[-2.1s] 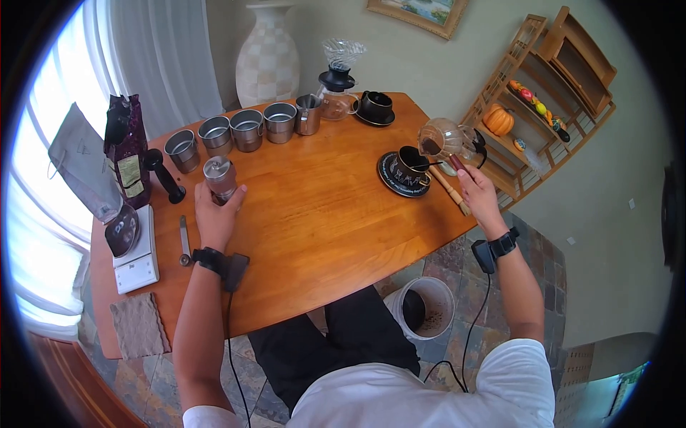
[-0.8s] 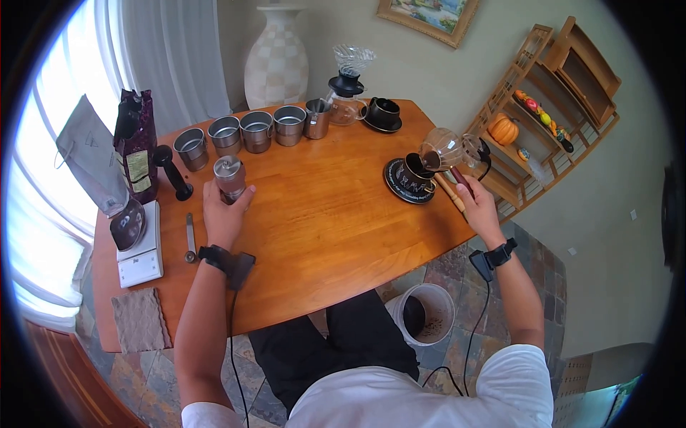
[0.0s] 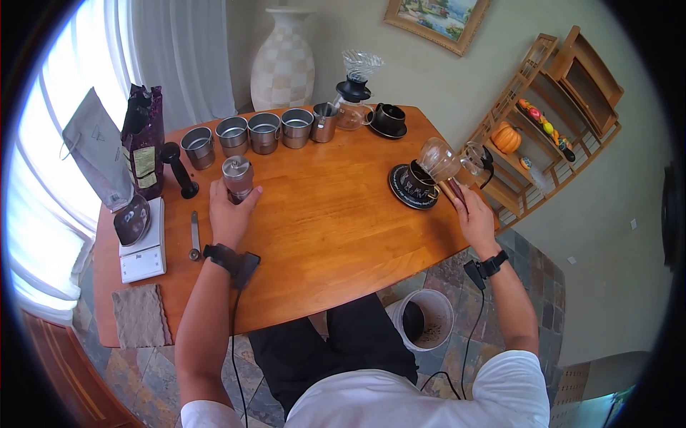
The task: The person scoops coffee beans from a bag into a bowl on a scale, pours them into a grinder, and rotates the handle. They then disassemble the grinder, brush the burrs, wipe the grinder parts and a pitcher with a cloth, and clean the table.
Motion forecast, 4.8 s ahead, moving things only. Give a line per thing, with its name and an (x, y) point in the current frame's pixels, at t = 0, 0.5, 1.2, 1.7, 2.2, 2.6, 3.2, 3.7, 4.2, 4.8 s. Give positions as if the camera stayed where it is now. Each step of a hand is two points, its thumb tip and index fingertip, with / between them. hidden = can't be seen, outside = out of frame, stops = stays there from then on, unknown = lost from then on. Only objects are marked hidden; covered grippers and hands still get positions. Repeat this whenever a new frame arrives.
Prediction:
glass pot with red-brown handle: (437, 160) (439, 157) (368, 124) (351, 138) (368, 138) stops
steel grinder body with brown grip: (238, 179) (239, 179) (240, 178) (242, 179) (239, 178) (241, 180) (279, 201) (273, 194) (260, 185) (252, 181)
round steel grinder lid: (236, 166) (236, 165) (238, 166) (238, 166) (236, 166) (239, 167) (289, 187) (336, 153) (323, 179) (317, 182)
left hand: (257, 190)/(237, 180) (257, 190)/(237, 179) (259, 190)/(237, 178) (259, 190)/(235, 179) (258, 189)/(234, 177) (263, 189)/(242, 177) (296, 216)/(276, 185) (291, 209)/(277, 188) (275, 194)/(262, 180) (269, 189)/(254, 176)
right hand: (456, 200)/(461, 185) (458, 193)/(460, 181) (390, 143)/(378, 150) (377, 149)/(365, 157) (377, 173)/(366, 186) (395, 233)/(392, 234) (277, 198)/(292, 185) (320, 163)/(320, 157) (312, 190)/(325, 169) (379, 161)/(392, 164)

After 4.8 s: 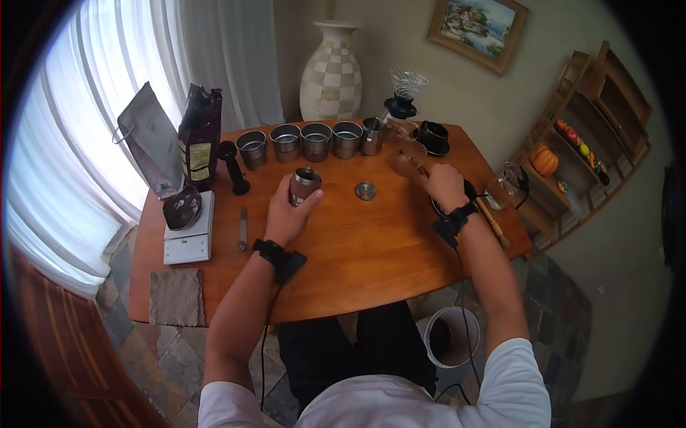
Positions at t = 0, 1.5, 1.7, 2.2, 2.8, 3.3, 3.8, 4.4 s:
steel grinder body with brown grip: (304, 184) (292, 181) (283, 178) (284, 178) (291, 181) (301, 182) (294, 181) (293, 180)
wooden-handled brush: (492, 223) (445, 175) (361, 121) (322, 147) (317, 165) (328, 157) (322, 163) (318, 159)
left hand: (321, 193)/(307, 180) (310, 190)/(291, 169) (302, 186)/(283, 164) (300, 187)/(280, 162) (304, 189)/(290, 169) (312, 193)/(300, 169) (309, 190)/(295, 167) (306, 189)/(290, 165)
right hand: (423, 176)/(434, 179) (445, 172)/(441, 170) (356, 129)/(356, 121) (320, 152)/(322, 143) (313, 171)/(315, 161) (322, 165)/(326, 159) (316, 171)/(319, 163) (312, 166)/(316, 160)

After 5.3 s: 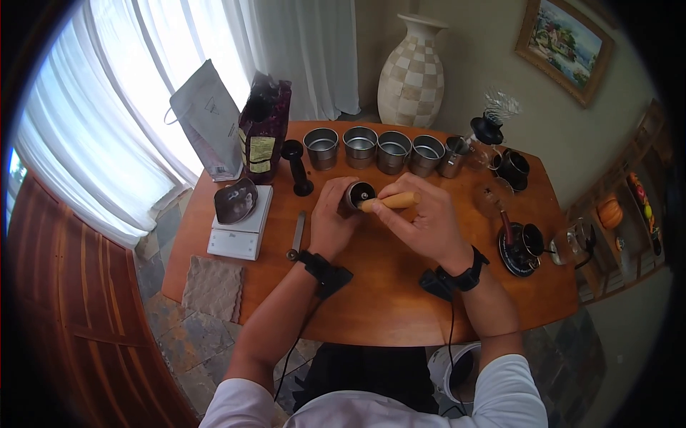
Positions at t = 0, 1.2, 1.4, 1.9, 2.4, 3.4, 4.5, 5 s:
steel grinder body with brown grip: (357, 198) (361, 205) (366, 203) (360, 202) (363, 204) (382, 193) (363, 193) (358, 192)
wooden-handled brush: (388, 202) (395, 199) (404, 189) (390, 200) (389, 198) (422, 182) (408, 186) (397, 192)
left hand: (365, 211)/(356, 182) (376, 216)/(367, 188) (381, 217)/(370, 189) (375, 215)/(364, 188) (371, 214)/(363, 187) (399, 213)/(390, 182) (373, 206)/(366, 178) (371, 205)/(362, 178)
right hand: (381, 205)/(383, 194) (386, 205)/(391, 195) (396, 201)/(402, 193) (381, 208)/(385, 195) (378, 208)/(382, 194) (414, 185)/(420, 176) (395, 193)/(403, 185) (389, 200)/(395, 187)

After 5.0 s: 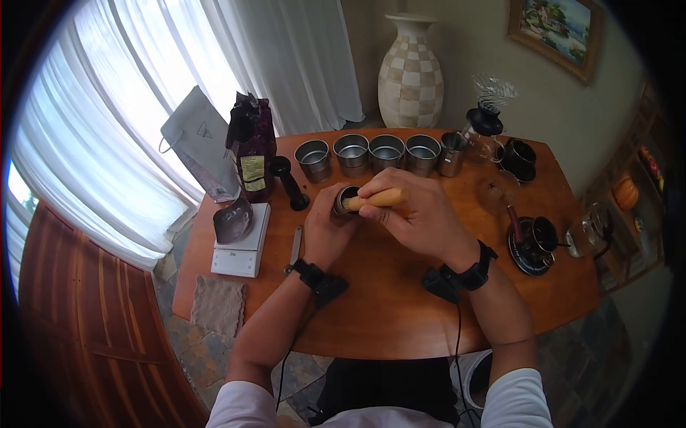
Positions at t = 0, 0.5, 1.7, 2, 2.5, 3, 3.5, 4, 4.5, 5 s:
steel grinder body with brown grip: (346, 202) (348, 203) (352, 207) (347, 205) (349, 204) (344, 203) (351, 207) (334, 192) (325, 189) (327, 186)
wooden-handled brush: (374, 200) (369, 216) (411, 196) (397, 211) (423, 194) (421, 187) (407, 197) (433, 164) (387, 244) (362, 227)
left hand: (362, 215)/(349, 187) (357, 211)/(349, 184) (366, 218)/(356, 192) (363, 217)/(353, 191) (367, 216)/(351, 193) (363, 214)/(346, 191) (366, 216)/(352, 194) (355, 205)/(338, 189) (334, 190)/(334, 186) (324, 188)/(341, 183)
right hand: (366, 209)/(371, 195) (359, 222)/(360, 210) (370, 205)/(379, 195) (359, 220)/(370, 210) (376, 200)/(383, 189) (380, 192)/(388, 182) (369, 203)/(378, 192) (418, 149)/(421, 148) (387, 227)/(399, 215) (362, 209)/(374, 201)

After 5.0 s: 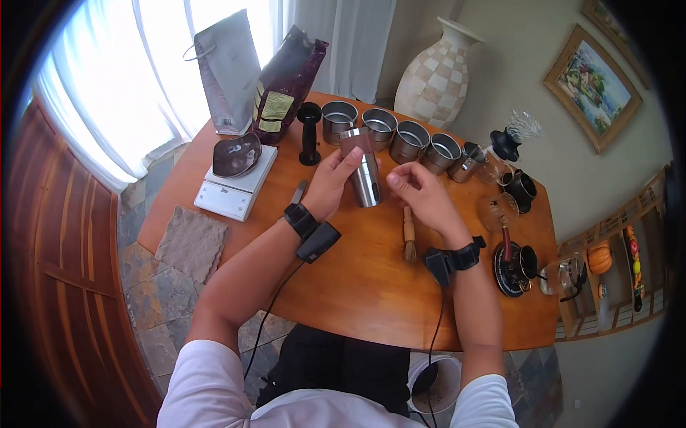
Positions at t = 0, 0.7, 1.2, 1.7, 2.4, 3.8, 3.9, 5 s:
steel grinder body with brown grip: (357, 148) (362, 178) (363, 177) (360, 172) (351, 169) (362, 172) (363, 177) (338, 165)
wooden-handled brush: (408, 227) (408, 227) (408, 227) (408, 227) (408, 227) (409, 222) (409, 222) (435, 178)
steel grinder catch cup: (367, 188) (368, 220) (371, 208) (376, 203) (404, 192) (361, 207) stops
left hand: (356, 149)/(369, 150) (375, 182)/(380, 172) (379, 183)/(380, 168) (379, 174)/(379, 166) (339, 142)/(373, 161) (376, 171)/(373, 166) (377, 179)/(373, 168) (320, 152)/(340, 153)
right hand: (386, 182)/(395, 179) (349, 215)/(351, 199) (353, 211)/(361, 188) (363, 206)/(374, 185) (384, 194)/(385, 175) (408, 194)/(424, 185) (407, 194)/(424, 186) (445, 156)/(442, 162)

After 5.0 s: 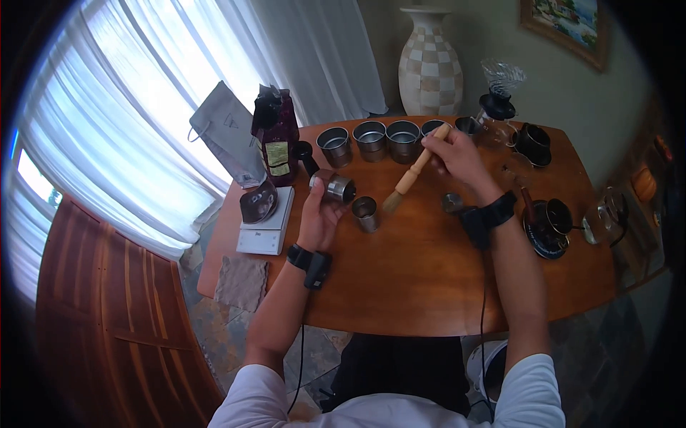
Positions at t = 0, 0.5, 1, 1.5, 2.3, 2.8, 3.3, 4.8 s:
wooden-handled brush: (417, 167) (392, 170) (398, 164) (398, 164) (396, 162) (398, 165) (397, 163) (393, 172)
right hand: (422, 143)/(423, 150) (409, 142)/(408, 146) (410, 141)/(410, 146) (414, 139)/(412, 147) (401, 148)/(404, 152) (406, 140)/(409, 149) (404, 144)/(406, 150) (402, 146)/(405, 152)

